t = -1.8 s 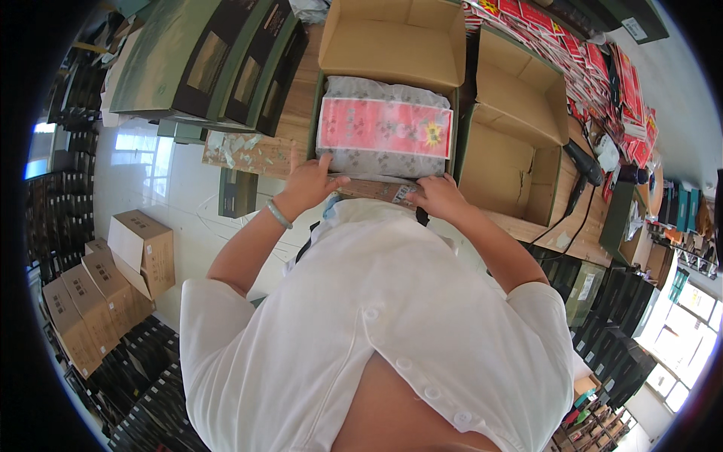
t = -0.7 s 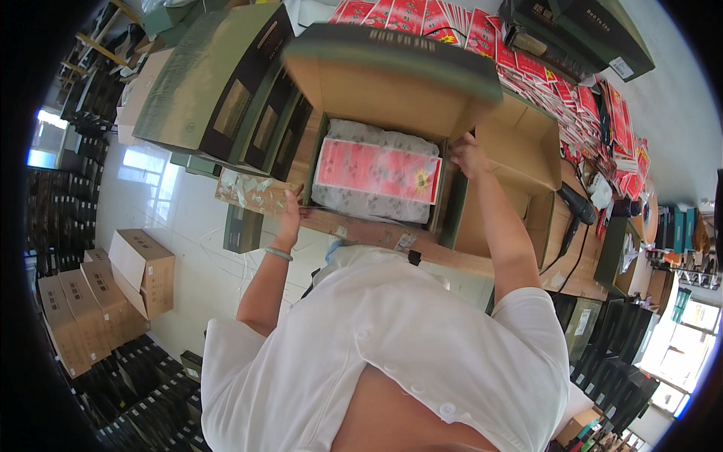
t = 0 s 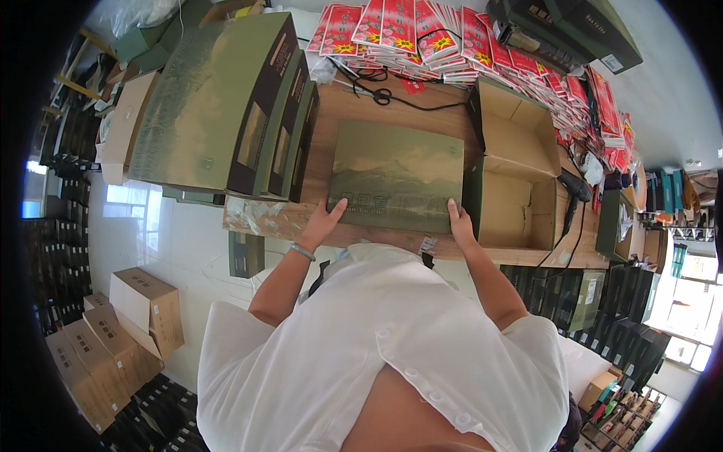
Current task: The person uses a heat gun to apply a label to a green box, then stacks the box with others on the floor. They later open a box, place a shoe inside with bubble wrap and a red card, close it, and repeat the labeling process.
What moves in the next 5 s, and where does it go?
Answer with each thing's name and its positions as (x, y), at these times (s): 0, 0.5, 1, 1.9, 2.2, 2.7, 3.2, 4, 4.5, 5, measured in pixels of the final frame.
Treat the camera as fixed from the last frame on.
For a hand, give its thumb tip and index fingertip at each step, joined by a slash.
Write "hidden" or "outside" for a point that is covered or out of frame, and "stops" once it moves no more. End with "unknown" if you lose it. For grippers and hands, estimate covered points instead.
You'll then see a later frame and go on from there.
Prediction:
green shoebox with packed shoes: (398, 176) (361, 143) (319, 136) (322, 141) stops
empty green shoebox with shipping label: (516, 192) (516, 192) (516, 192) (485, 192) (478, 198) (481, 187) (433, 156) (512, 208) (512, 182) (518, 187)
black hair dryer: (575, 188) (575, 188) (575, 188) (575, 188) (575, 188) (575, 188) (575, 188) (568, 183) (596, 184) (598, 203)
small white size label: hidden hidden hidden hidden hidden hidden (491, 117) (573, 225) (572, 195) (572, 195)
left hand: (345, 202)/(332, 194) (302, 198)/(322, 199) (349, 214)/(346, 209) (430, 220)/(415, 214) (408, 215)/(406, 211) (433, 212)/(419, 203) (421, 164)/(400, 128) (497, 261)/(523, 201) (506, 226)/(530, 181) (514, 231)/(536, 184)
right hand: (449, 200)/(453, 207) (384, 225)/(399, 182) (382, 196)/(378, 165) (532, 175)/(534, 164) (540, 208)/(537, 203) (539, 215)/(524, 213) (547, 222)/(547, 215) (562, 196)/(558, 200) (588, 213)/(586, 211) (590, 242)/(591, 222)

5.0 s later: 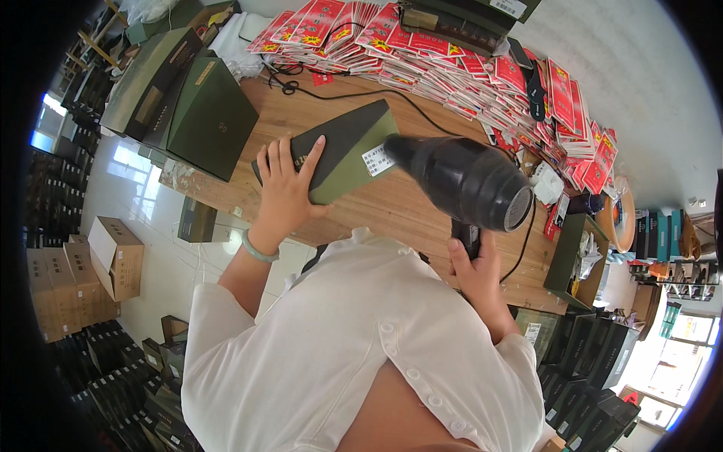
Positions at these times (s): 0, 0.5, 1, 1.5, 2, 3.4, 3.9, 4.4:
black hair dryer: (465, 181) (452, 178) (458, 185) (455, 191) (454, 188) (446, 169) (447, 156) (463, 161)
left hand: (326, 204)/(322, 138) (331, 183)/(310, 133) (317, 166)/(301, 125) (312, 160)/(298, 121) stops
right hand: (450, 241)/(466, 214) (437, 240)/(455, 215) (437, 240)/(456, 215) (440, 249)/(455, 229) (440, 250)/(457, 227) (432, 233)/(451, 202) (435, 224)/(456, 195) (446, 221)/(467, 192)

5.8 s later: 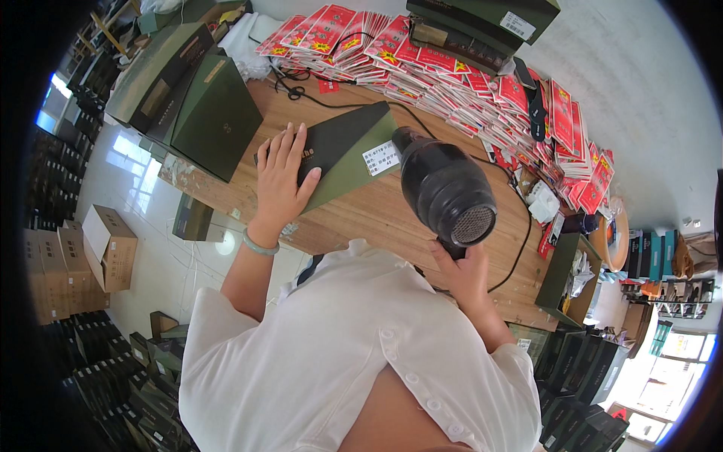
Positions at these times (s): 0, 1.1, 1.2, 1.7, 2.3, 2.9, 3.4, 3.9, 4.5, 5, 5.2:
empty green shoebox with shipping label: hidden (334, 151) (333, 150) (333, 150) (332, 149) (332, 148) (331, 147) (336, 145) (349, 166) (366, 194) (364, 195)
black hair dryer: (445, 188) (457, 193) (459, 196) (448, 167) (456, 175) (457, 186) (456, 174) (476, 167) (497, 212) stops
small white size label: (382, 157) (382, 157) (382, 157) (382, 157) (382, 157) (382, 157) (382, 157) (382, 157) (412, 178) (434, 203) (422, 205)
right hand: (430, 246)/(448, 221) (444, 255)/(462, 229) (443, 255)/(462, 228) (436, 235)/(455, 213) (443, 238)/(459, 216) (443, 248)/(459, 228) (437, 237)/(458, 209) (455, 223)/(473, 203) (494, 225)/(485, 234) (442, 200)/(445, 187) (436, 195)/(434, 185)

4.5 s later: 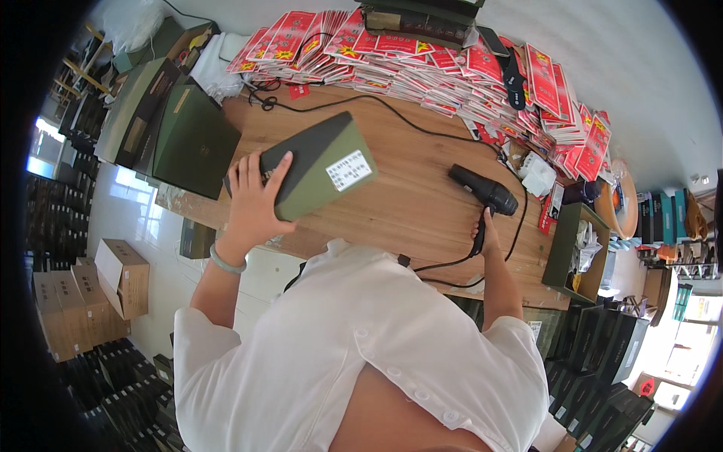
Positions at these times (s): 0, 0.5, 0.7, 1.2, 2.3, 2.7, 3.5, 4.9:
empty green shoebox with shipping label: (307, 167) (326, 193) (324, 194) (323, 193) (323, 195) (323, 195) (324, 197) (325, 173)
small white size label: (349, 171) (376, 198) (377, 200) (377, 198) (377, 201) (380, 200) (379, 203) (425, 200)
left hand: (290, 215)/(292, 155) (316, 241)/(326, 190) (315, 240)/(326, 190) (316, 238)/(325, 189) (317, 241)/(325, 190) (318, 240)/(325, 190) (319, 243)/(325, 193) (318, 219)/(323, 161)
right hand: (487, 207)/(479, 216) (408, 188)/(408, 174) (399, 183)/(394, 173) (401, 183)/(389, 170) (398, 182)/(386, 173) (399, 186)/(400, 180) (402, 194)/(403, 182) (421, 198)/(431, 185)

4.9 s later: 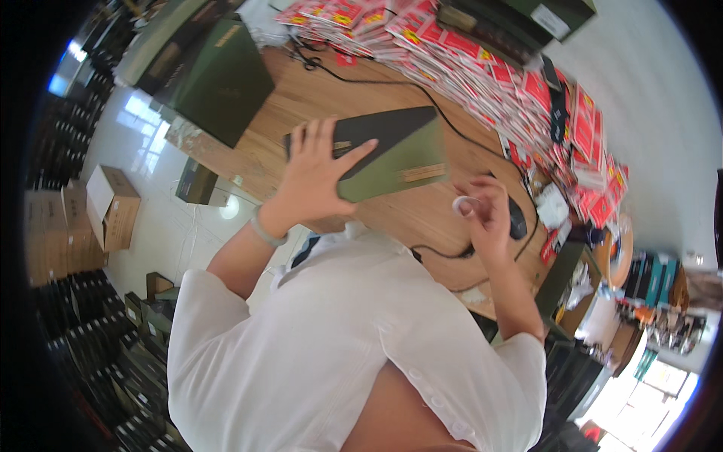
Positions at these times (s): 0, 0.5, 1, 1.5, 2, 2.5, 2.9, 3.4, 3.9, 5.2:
green shoebox with packed shoes: (219, 80) (219, 80) (221, 81) (266, 135) (266, 139) (267, 142) (269, 141) (272, 138) (268, 135) (276, 194)
empty green shoebox with shipping label: (371, 153) (412, 105) stops
small white size label: (464, 206) (456, 157) (353, 145) (299, 128) (295, 145) (295, 150) (294, 149) (276, 141) (305, 149) (311, 222)
left hand: (352, 198)/(376, 141) (289, 47)/(267, 21) (208, 93)/(203, 51) (227, 170)/(249, 114) (245, 181)/(271, 142) (251, 181)/(278, 153) (256, 179)/(284, 146) (256, 176)/(278, 165) (247, 170)/(259, 171) (191, 190)/(212, 182)
right hand: (461, 203)/(475, 194) (445, 169)/(466, 158) (347, 155)/(369, 139) (296, 138)/(317, 119) (304, 156)/(318, 135) (303, 158)/(316, 139) (299, 140)/(317, 137) (274, 151)/(306, 98) (306, 169)/(334, 126) (318, 188)/(323, 161)

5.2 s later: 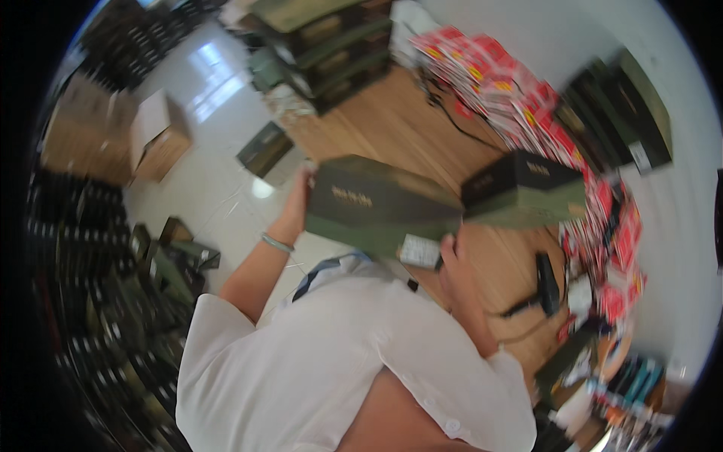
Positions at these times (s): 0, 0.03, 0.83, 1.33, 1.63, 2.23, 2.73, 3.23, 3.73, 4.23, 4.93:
green shoebox with packed shoes: (383, 210) (381, 217) (243, 216) (158, 199) (132, 184) (111, 171) (99, 190) (103, 215) (111, 229) (111, 229) (103, 217)
small white size label: (419, 251) (417, 261) hidden hidden hidden (121, 146) (100, 165) (94, 193) (97, 211) (97, 212) (102, 194)
left hand: (303, 169)/(323, 171) (307, 181)/(327, 184) (224, 228)/(238, 220) (140, 222)/(162, 219) (122, 208)/(140, 207) (105, 190)/(115, 183) (97, 211)/(104, 202) (108, 226)/(111, 215) (115, 234)/(117, 225) (116, 232)/(118, 223) (105, 235)/(110, 226)
right hand: (451, 229)/(456, 205) (457, 235)/(448, 215) (257, 182)/(261, 194) (160, 163)/(168, 172) (132, 151)/(144, 161) (107, 142)/(116, 149) (89, 177)/(98, 178) (90, 211)/(97, 207) (99, 226)/(104, 220) (98, 227)/(103, 220) (96, 208)/(103, 207)

